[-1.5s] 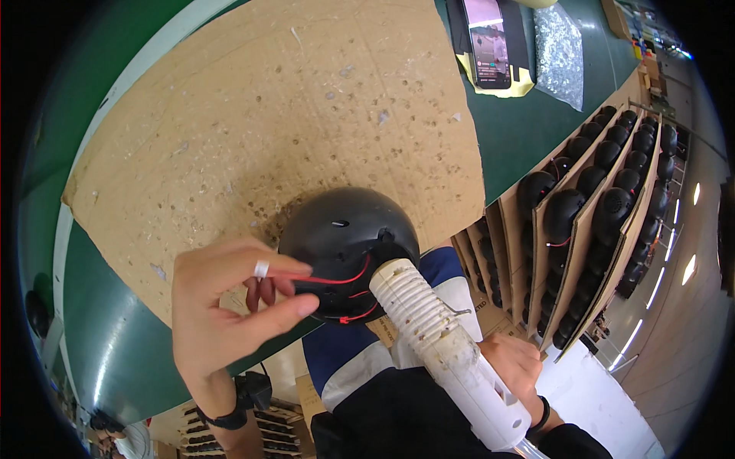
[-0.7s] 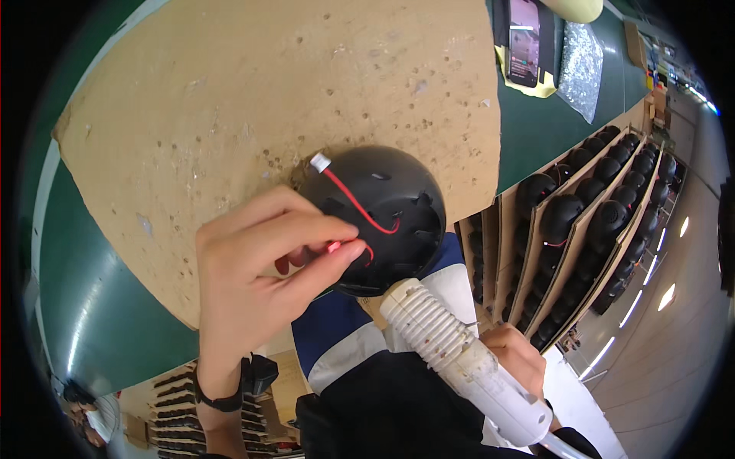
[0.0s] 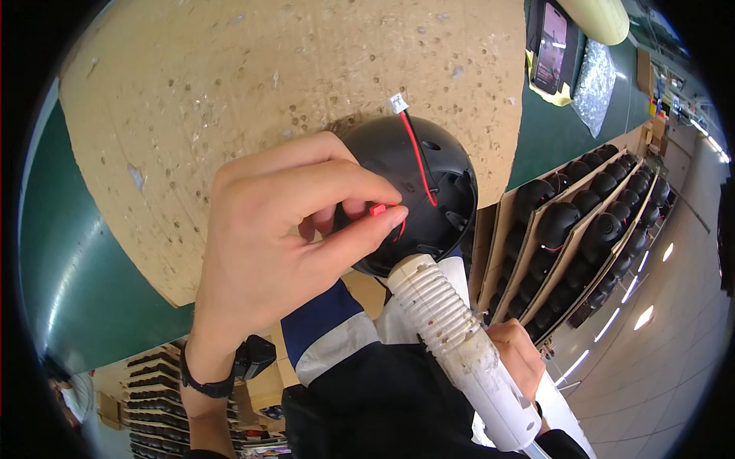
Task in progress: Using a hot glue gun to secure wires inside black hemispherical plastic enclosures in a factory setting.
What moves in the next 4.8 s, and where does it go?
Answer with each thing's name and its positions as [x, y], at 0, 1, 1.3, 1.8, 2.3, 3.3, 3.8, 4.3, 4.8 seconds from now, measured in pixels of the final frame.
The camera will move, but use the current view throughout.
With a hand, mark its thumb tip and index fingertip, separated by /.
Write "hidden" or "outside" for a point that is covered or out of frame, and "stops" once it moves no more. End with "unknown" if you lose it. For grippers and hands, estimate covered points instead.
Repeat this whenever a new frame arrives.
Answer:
white hot glue gun: [464, 348] [468, 350] [462, 346] [469, 346] [488, 355] [371, 65] [364, 61] stops
black round enclosure with wires: [404, 193] [404, 193] [404, 193] [404, 193] [404, 193] [102, 313] [593, 422] [653, 243] [638, 216]
right hand: [460, 365]/[475, 349] [468, 364]/[483, 352] [468, 363]/[481, 352] [468, 358]/[482, 346] [474, 371]/[486, 353] [353, 134]/[402, 83] [574, 287]/[591, 266] [569, 283]/[579, 276] [563, 285]/[576, 277]

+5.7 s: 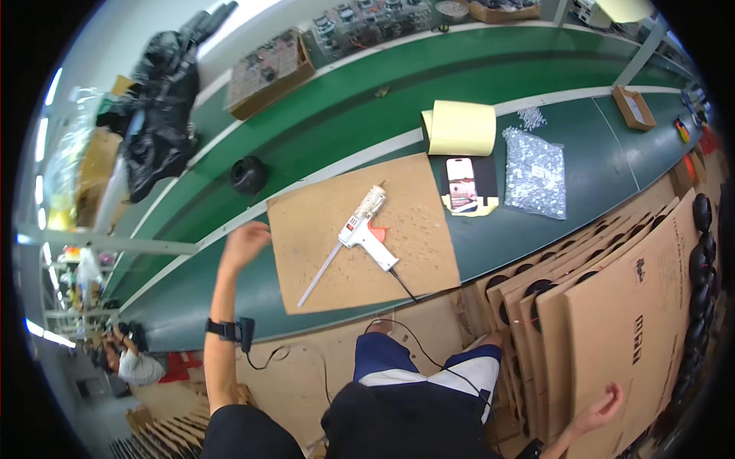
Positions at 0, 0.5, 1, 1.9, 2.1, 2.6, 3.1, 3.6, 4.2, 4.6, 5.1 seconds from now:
white hot glue gun: [362, 226] [362, 226] [347, 217] [350, 257] [332, 258] [339, 253] [414, 265] [410, 286] stops
black round enclosure with wires: [248, 174] [247, 166] [243, 230] [296, 252] [267, 256] [267, 256] [295, 246] [305, 265] [318, 269] [324, 271] [307, 257]
left hand: [267, 238]/[264, 227] [253, 181]/[234, 165] [242, 249]/[231, 229] [283, 261]/[278, 240] [303, 273]/[302, 257] [309, 267]/[309, 248] [310, 277]/[291, 243] [283, 281]/[283, 266] [285, 264]/[283, 250] [298, 273]/[291, 259] [302, 267]/[289, 245]
right hand: [605, 385]/[609, 379] [371, 266]/[382, 236] [358, 256]/[371, 222] [361, 297]/[361, 269] [342, 298]/[346, 271] [348, 294]/[351, 266] [401, 307]/[404, 291] [400, 319]/[402, 311] [402, 323]/[405, 313] [402, 322]/[407, 298] [400, 314]/[412, 293]

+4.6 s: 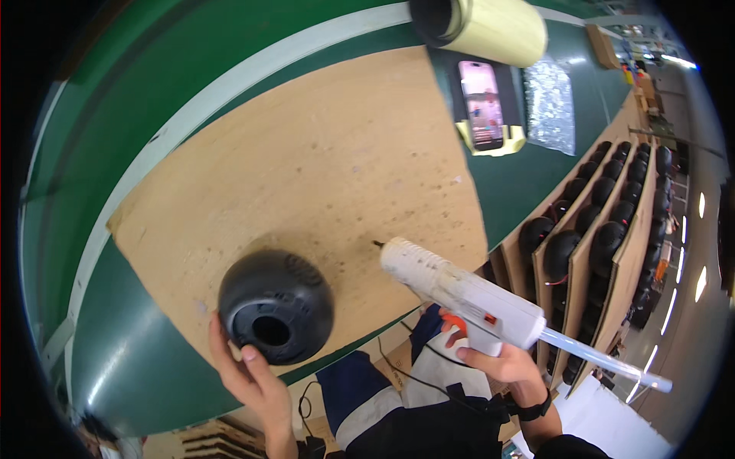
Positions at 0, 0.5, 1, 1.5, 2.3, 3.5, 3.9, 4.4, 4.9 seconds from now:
white hot glue gun: [469, 301] [471, 302] [472, 295] [482, 303] [491, 302] [507, 359] [448, 371] [451, 367] [454, 369]
black round enclosure with wires: [276, 306] [244, 310] [314, 332] [319, 333] [311, 318] stops
left hand: [244, 345]/[210, 315] [255, 349]/[208, 330] [356, 411]/[371, 409] [289, 353]/[257, 302] [316, 355]/[305, 332] [321, 269]/[313, 261] [326, 269]/[316, 266] [325, 273]/[316, 271] [285, 326]/[280, 310]
right hand: [460, 355]/[451, 316] [457, 349]/[460, 307] [456, 343]/[462, 302] [466, 339]/[468, 314] [473, 337]/[478, 315] [485, 382]/[498, 359] [446, 385]/[452, 367] [450, 381]/[457, 368] [454, 385]/[460, 371]

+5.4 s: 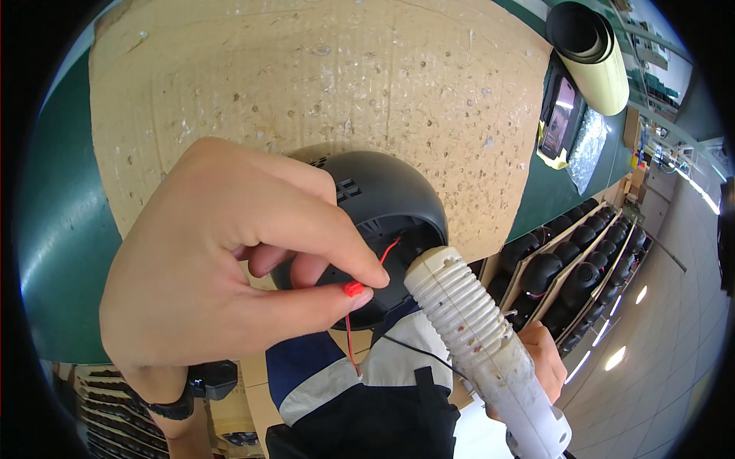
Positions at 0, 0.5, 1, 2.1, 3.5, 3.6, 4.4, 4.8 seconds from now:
white hot glue gun: [488, 348] [498, 353] [500, 347] [451, 383] [460, 379] [457, 384] [536, 266] [374, 95]
black round enclosure with wires: [367, 229] [367, 229] [367, 229] [367, 229] [367, 229] [367, 229] [257, 234] [97, 414]
left hand: [336, 303]/[370, 274] [356, 372]/[320, 369] [356, 350]/[334, 356] [331, 259]/[292, 285] [289, 333]/[290, 314] [295, 337]/[295, 317] [321, 302]/[213, 183] [130, 363]/[73, 366]
right hand: [476, 366]/[499, 351] [477, 371]/[499, 350] [486, 372]/[501, 350] [458, 395]/[469, 378] [458, 399]/[466, 375] [461, 401]/[472, 377] [509, 279]/[534, 248] [427, 154]/[453, 137]

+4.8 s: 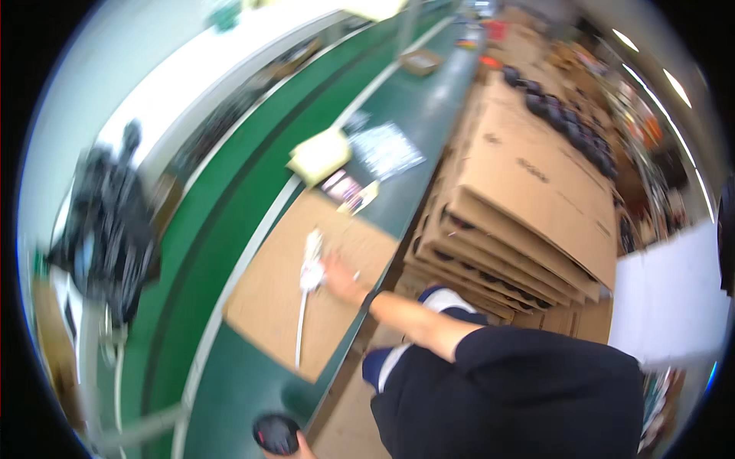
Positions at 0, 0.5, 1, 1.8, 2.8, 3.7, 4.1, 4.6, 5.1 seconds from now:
white hot glue gun: [312, 266] [329, 257] stops
black round enclosure with wires: [277, 434] [419, 258] [500, 107] [515, 86] [526, 81] stops
left hand: [301, 413]/[266, 423] [442, 281]/[386, 251] [525, 121]/[486, 102] [524, 97]/[501, 77] unknown
right hand: [349, 258]/[346, 245] [534, 198]/[530, 188] [546, 201]/[547, 195] [549, 214]/[550, 199] [551, 205]/[555, 190] [545, 166]/[539, 163] [522, 251]/[514, 253] [457, 250]/[453, 253] [393, 234]/[397, 239]

